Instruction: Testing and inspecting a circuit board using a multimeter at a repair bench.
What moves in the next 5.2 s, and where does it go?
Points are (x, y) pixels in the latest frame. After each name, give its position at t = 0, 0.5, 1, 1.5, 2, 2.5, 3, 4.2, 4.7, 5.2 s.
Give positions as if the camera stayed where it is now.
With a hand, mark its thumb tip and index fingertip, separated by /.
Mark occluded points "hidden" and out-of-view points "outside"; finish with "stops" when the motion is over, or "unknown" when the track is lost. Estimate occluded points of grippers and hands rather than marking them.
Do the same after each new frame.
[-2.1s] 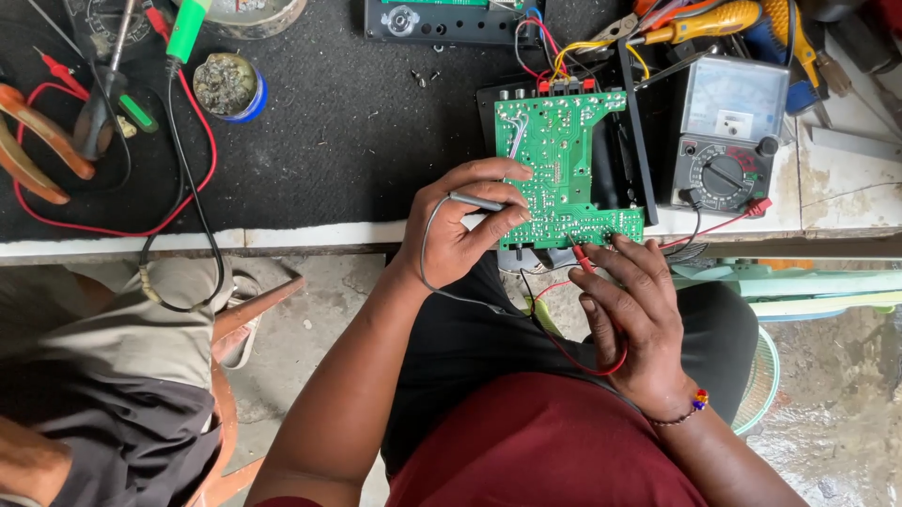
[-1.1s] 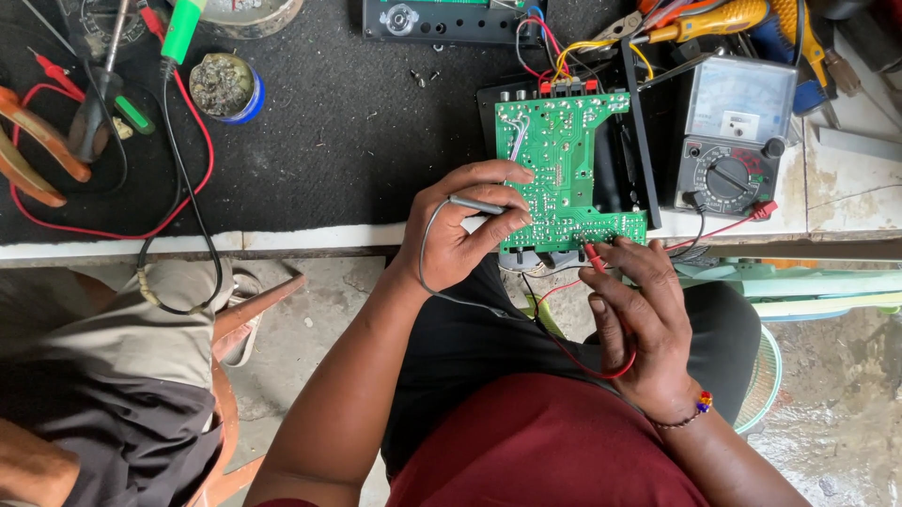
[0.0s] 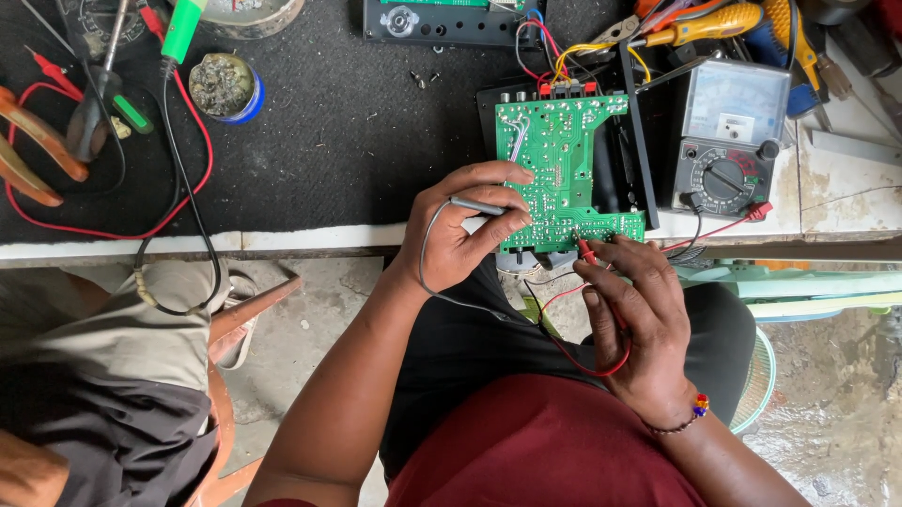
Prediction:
red multimeter probe: (602, 277) (617, 279) (643, 284) (626, 296) (626, 290) (622, 286) stops
right hand: (590, 289)/(578, 266) (602, 292)/(593, 268) (620, 286)/(625, 271) (608, 297)/(611, 291) (609, 287)/(608, 280) (604, 282)/(603, 275) (601, 282)/(598, 276) stops

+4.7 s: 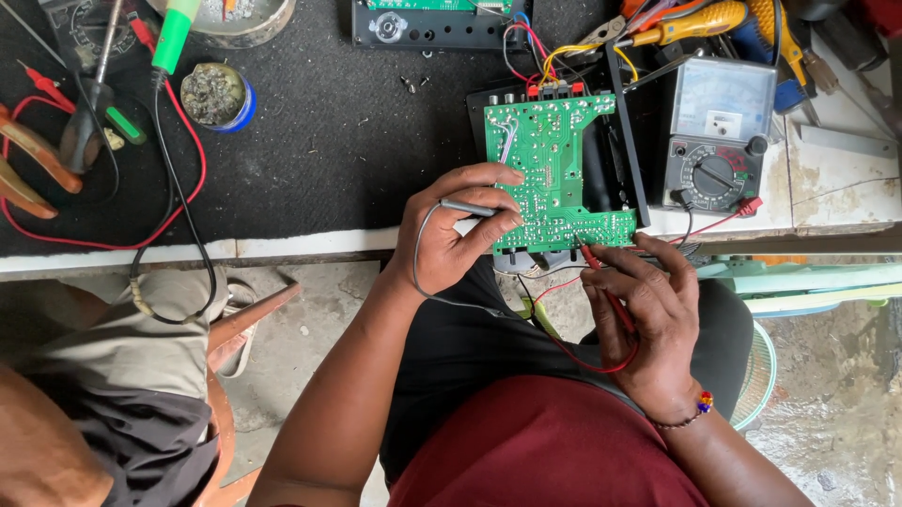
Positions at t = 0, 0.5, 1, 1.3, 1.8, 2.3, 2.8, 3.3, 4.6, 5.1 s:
red multimeter probe: (607, 286) (607, 286) (608, 294) (655, 313) (740, 286) (720, 271) (693, 264) (694, 264) (668, 284) (654, 281)
right hand: (592, 279)/(585, 276) (593, 282)/(586, 277) (591, 288)/(587, 282) (633, 306)/(638, 290) (718, 278)/(736, 237) (706, 268)/(696, 241) (686, 262)/(677, 246) (688, 263)/(679, 245) (643, 276)/(648, 258) (631, 276)/(633, 257)

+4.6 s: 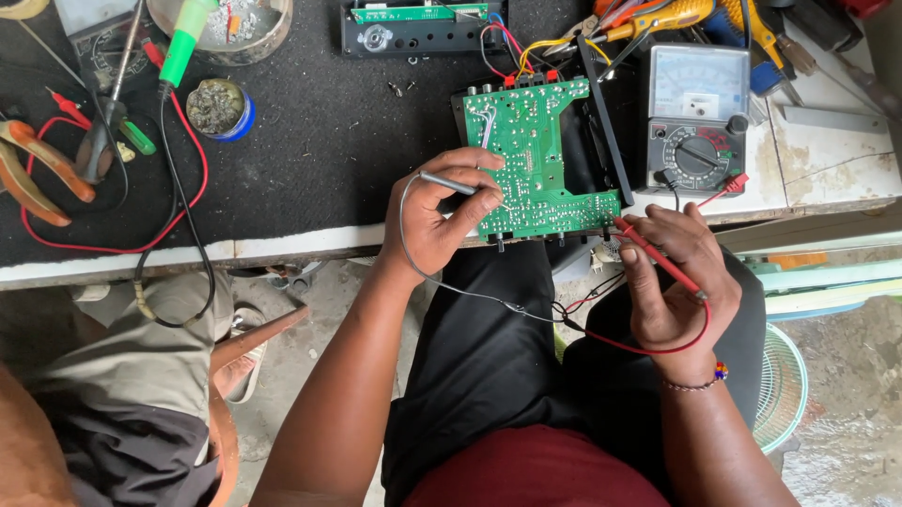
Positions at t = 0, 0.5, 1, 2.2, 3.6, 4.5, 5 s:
red multimeter probe: (654, 253) (639, 251) stops
right hand: (628, 247)/(632, 231) (615, 248)/(616, 230) stops

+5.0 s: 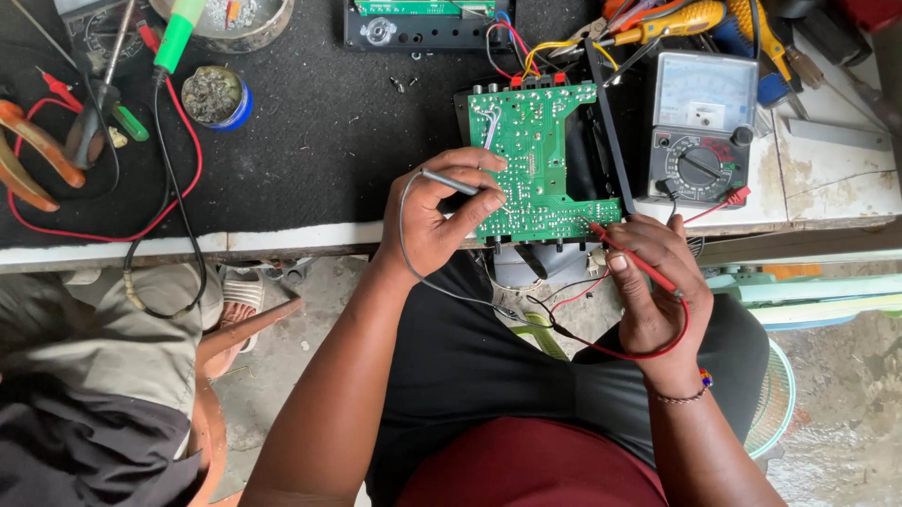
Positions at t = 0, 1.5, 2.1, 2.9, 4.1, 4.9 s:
red multimeter probe: (634, 258) (628, 261) (629, 260) (623, 258) (618, 258) (615, 259)

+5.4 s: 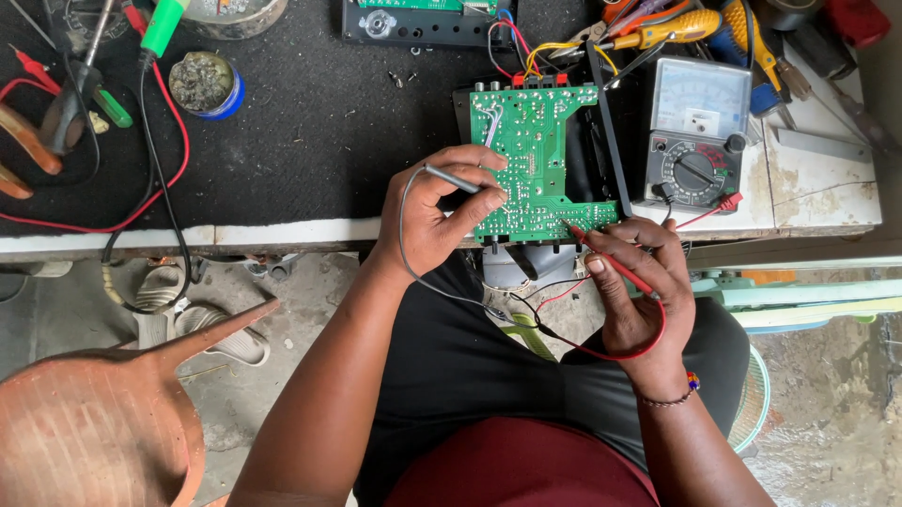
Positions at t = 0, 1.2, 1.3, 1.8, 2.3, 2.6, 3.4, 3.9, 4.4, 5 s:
green circuit board: (531, 166) (531, 166) (531, 166) (531, 166) (524, 166) (526, 163) (548, 157) (565, 158) (624, 159) (603, 160)
grey multimeter probe: (455, 180) (454, 181) (455, 180) (441, 172) (406, 162) (401, 157) (364, 153) (425, 220) (472, 267) (540, 271)
red multimeter probe: (613, 259) (607, 260) (609, 261) (629, 274) (591, 234) (586, 215) (638, 202) (695, 174) (717, 201) hidden
left hand: (503, 190)/(499, 191) (501, 194)/(496, 192) (495, 192)/(497, 190) (485, 186)/(492, 182) (444, 160)/(457, 158) (442, 159)/(455, 154) (401, 149)/(420, 139) (497, 182)/(480, 113) (550, 233)/(531, 184) (604, 223)/(612, 146)
right hand: (589, 259)/(593, 239) (587, 262)/(590, 240) (589, 259)/(591, 240) (613, 269)/(604, 254) (549, 251)/(564, 227) (533, 243)/(558, 203) (574, 244)/(606, 201) (637, 220)/(659, 179) (703, 217)/(651, 216) (662, 236)/(621, 217)

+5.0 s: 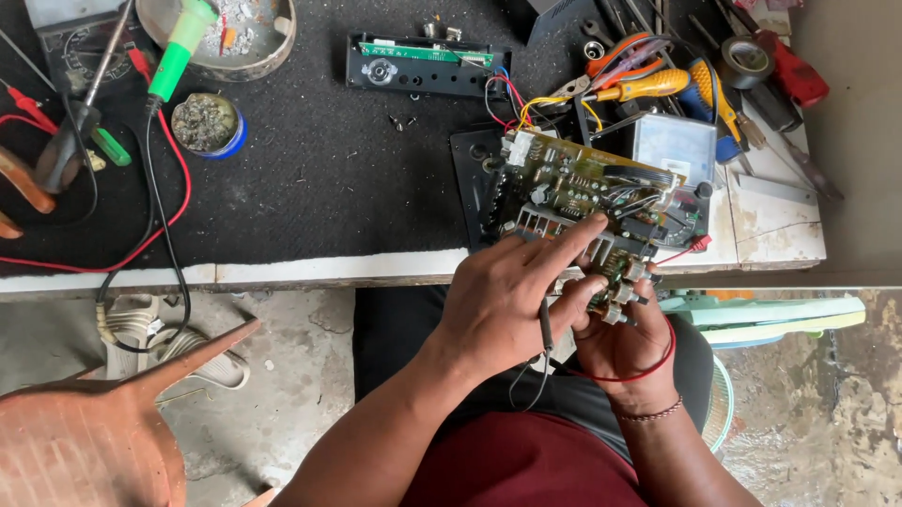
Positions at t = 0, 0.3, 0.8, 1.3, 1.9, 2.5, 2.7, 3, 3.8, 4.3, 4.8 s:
green circuit board: (592, 208) (588, 208) (581, 208) (592, 207) (569, 216) (559, 217) (564, 215) (567, 207) (526, 205) stops
grey multimeter probe: (544, 321) (560, 320) (564, 303) (516, 332) (453, 279) (463, 281) (460, 281) (439, 304) (412, 244) (449, 256) (449, 254)
red multimeter probe: hidden hidden hidden hidden (641, 287) (641, 282) (647, 280) (645, 273) (593, 263) stops
left hand: (600, 278)/(608, 214) (590, 266)/(605, 221) (577, 263)/(595, 214) (572, 287)/(589, 232) (470, 263)/(539, 245) (507, 249)/(494, 312) (517, 257)/(503, 292) (479, 262)/(493, 252) (471, 211)/(464, 207) (495, 238)/(488, 214) (501, 243)/(499, 227)
right hand: (645, 278)/(608, 259) (638, 280)/(609, 266) (630, 281)/(599, 271) (632, 296)/(616, 271) (588, 313)/(604, 295) (584, 301)/(600, 289) (591, 296)/(608, 285) (587, 287)/(608, 280) (546, 276)/(558, 273) (550, 278)/(560, 264) (549, 276)/(559, 262)

